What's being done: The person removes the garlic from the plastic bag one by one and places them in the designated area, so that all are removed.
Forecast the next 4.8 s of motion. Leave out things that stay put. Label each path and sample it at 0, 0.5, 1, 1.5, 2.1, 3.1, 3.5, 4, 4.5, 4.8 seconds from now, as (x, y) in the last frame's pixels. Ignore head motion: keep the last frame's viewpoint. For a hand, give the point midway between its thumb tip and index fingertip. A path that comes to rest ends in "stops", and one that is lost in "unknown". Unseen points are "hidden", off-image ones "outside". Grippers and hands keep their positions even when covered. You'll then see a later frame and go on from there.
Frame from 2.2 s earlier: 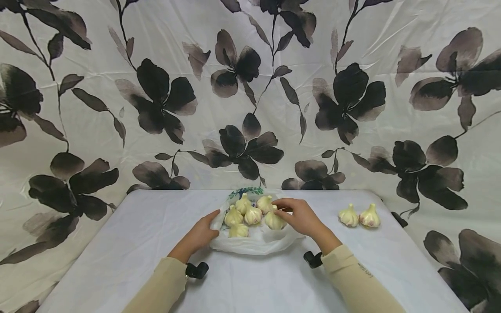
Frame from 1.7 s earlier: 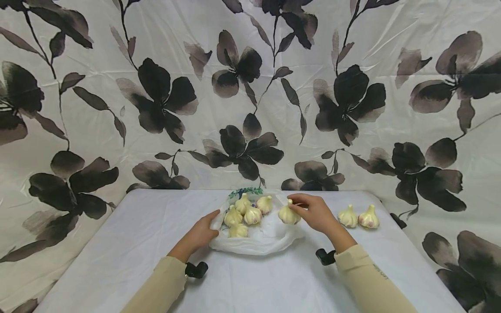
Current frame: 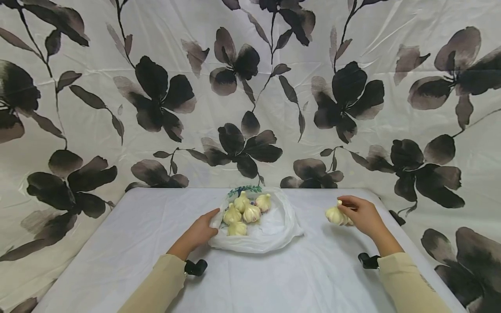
garlic bulb: (336, 214) (344, 218) (351, 223) (351, 225) (350, 225) (347, 227) stops
right hand: (329, 200) (338, 204) (344, 208) (345, 213) (344, 212) (338, 209) (328, 206) (314, 204) (299, 204) (290, 205)

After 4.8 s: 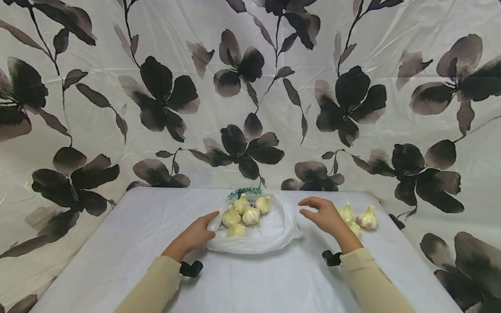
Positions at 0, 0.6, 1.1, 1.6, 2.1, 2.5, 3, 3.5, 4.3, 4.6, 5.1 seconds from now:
garlic bulb: (236, 230) (236, 230) (236, 230) (236, 230) (236, 230) (236, 230) (236, 230) (236, 231) (246, 227) (251, 223) (262, 219)
right hand: (291, 206) (270, 211) (257, 211) (246, 213) (236, 216) (229, 218) (223, 222) (226, 223) (237, 215) (242, 211) (253, 206)

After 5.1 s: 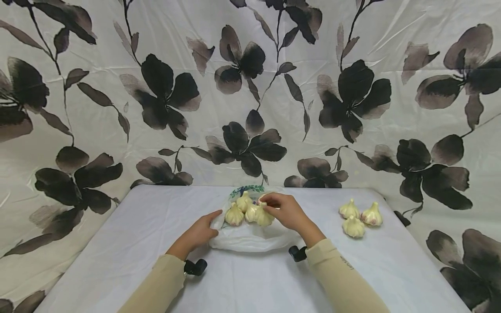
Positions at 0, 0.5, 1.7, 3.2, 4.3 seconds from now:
garlic bulb: (265, 217) (275, 210) (308, 205) (333, 211) (340, 213)
right hand: (255, 204) (267, 198) (299, 193) (324, 198) (333, 202)

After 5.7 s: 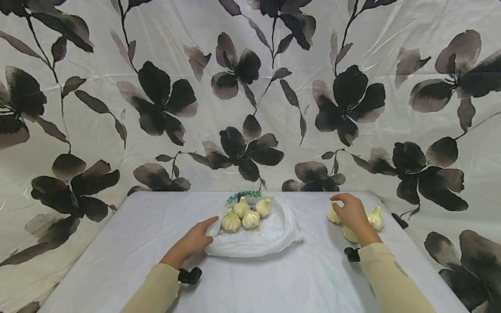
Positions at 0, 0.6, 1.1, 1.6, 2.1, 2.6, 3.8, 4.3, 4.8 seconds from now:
garlic bulb: (250, 219) (250, 219) (250, 219) (250, 219) (250, 219) (250, 219) (255, 216) (267, 211) (288, 208)
left hand: (208, 227) (206, 227) (211, 220) stops
right hand: (324, 200) (301, 194) (277, 194) (261, 192) (245, 195) (235, 205) (242, 204) (256, 199) (277, 196)

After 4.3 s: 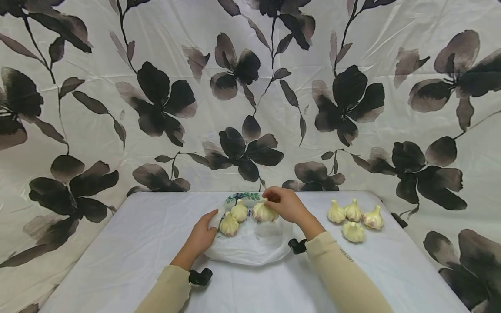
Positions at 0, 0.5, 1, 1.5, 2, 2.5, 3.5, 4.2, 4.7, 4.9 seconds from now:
garlic bulb: (268, 211) (288, 208) (309, 205) (336, 203) (363, 206) (374, 218) (374, 231) stops
right hand: (256, 200) (277, 197) (301, 193) (328, 190) (356, 191) (367, 203) (367, 219) (366, 220) (363, 214) (357, 210)

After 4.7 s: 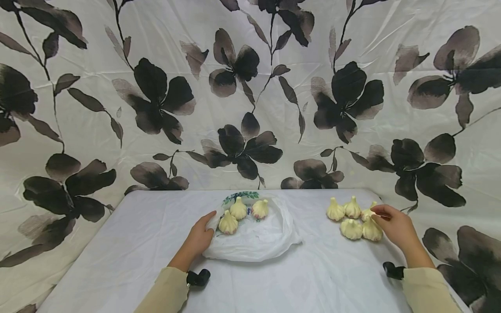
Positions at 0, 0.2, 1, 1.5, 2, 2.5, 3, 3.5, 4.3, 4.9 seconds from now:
right hand: (362, 211) (356, 208) (325, 198) (305, 196) (285, 197) (273, 197) (262, 198) (257, 199) (253, 203) (262, 196)

